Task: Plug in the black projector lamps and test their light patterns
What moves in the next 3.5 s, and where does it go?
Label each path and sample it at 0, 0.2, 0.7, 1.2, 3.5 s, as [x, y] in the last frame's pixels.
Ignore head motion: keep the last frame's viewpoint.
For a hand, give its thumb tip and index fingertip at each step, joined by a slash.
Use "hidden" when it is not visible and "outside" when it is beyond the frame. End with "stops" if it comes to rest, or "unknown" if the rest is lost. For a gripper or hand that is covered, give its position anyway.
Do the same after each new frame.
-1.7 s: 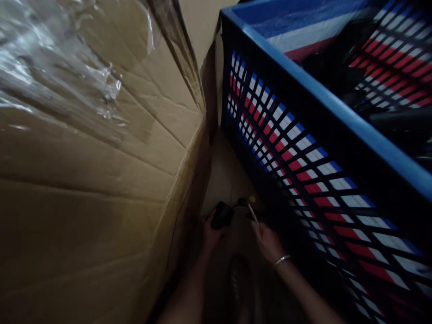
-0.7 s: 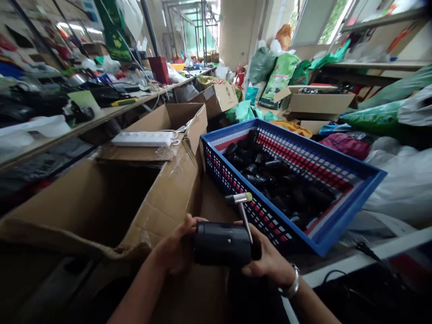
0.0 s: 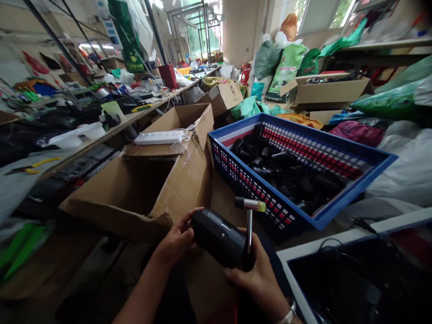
small mallet with yellow and black tips: [250, 225] [248, 229] [246, 238] [249, 239] hidden
black projector lamp: [220, 238] [219, 244] [219, 251] [221, 254] hidden
left hand: [192, 229]/[201, 209] [189, 230]/[199, 213] [195, 230]/[207, 220] [196, 236]/[207, 222] unknown
right hand: [226, 269]/[236, 232] [221, 274]/[235, 237] [219, 276]/[234, 250] [223, 278]/[236, 251] unknown

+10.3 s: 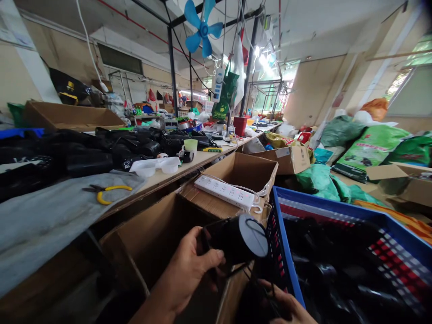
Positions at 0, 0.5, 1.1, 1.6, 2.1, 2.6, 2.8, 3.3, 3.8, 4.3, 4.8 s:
black projector lamp: [238, 238] [210, 208] [193, 225] [200, 219] [197, 216] [191, 217] [192, 217] [194, 217] [199, 219] stops
left hand: [225, 249]/[215, 238] [192, 221]/[182, 217] [177, 236]/[172, 232] [187, 229]/[181, 226] [186, 230]/[181, 224] [181, 231]/[178, 228] [181, 231]/[178, 228] [180, 232]/[177, 225] stops
right hand: outside/[262, 300] [241, 276]/[244, 275] [246, 220]/[256, 227] [231, 179]/[233, 186] [231, 185]/[232, 188] stops

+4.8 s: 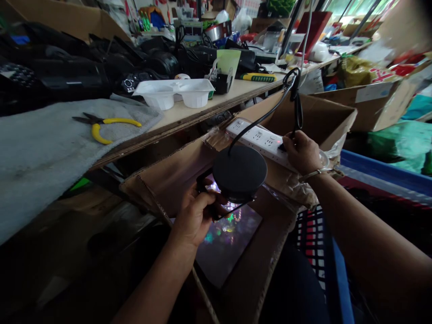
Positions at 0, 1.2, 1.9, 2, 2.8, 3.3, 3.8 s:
black projector lamp: [238, 177] [243, 180] [249, 186] [249, 185] [307, 290] outside outside
left hand: [216, 197]/[211, 185] [220, 198]/[216, 187] [224, 196]/[216, 188] [225, 193]/[214, 187] outside outside/[247, 269] unknown
right hand: [284, 139]/[285, 141] [283, 138]/[282, 141] [308, 112]/[303, 119] [300, 163]/[292, 152] outside/[302, 242] outside/[338, 302] outside/[359, 313]

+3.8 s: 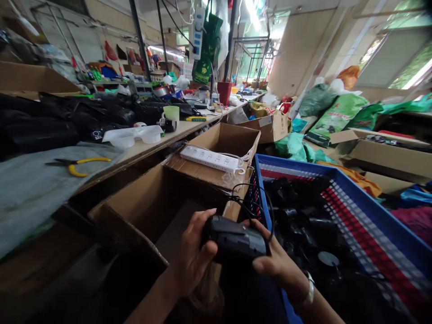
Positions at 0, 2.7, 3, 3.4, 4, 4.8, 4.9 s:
black projector lamp: hidden [331, 211] [330, 229] [359, 281] [415, 281] [269, 211] [264, 211]
left hand: [214, 237]/[216, 211] [281, 219]/[268, 222] [297, 206]/[307, 224] [324, 238]/[310, 252] [345, 226]/[337, 243] [261, 217]/[257, 213] [257, 215]/[252, 212]
right hand: [253, 258]/[245, 223] outside outside [417, 240]/[369, 231] [417, 297]/[396, 272] [268, 223]/[280, 201] [270, 227]/[275, 204]

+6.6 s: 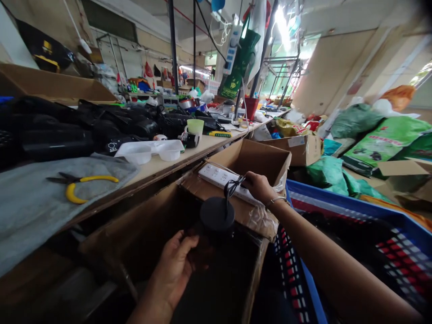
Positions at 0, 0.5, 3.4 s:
black projector lamp: [215, 223] [217, 202] [307, 307]
left hand: [203, 235]/[196, 231] [198, 213]/[194, 214] outside/[273, 319]

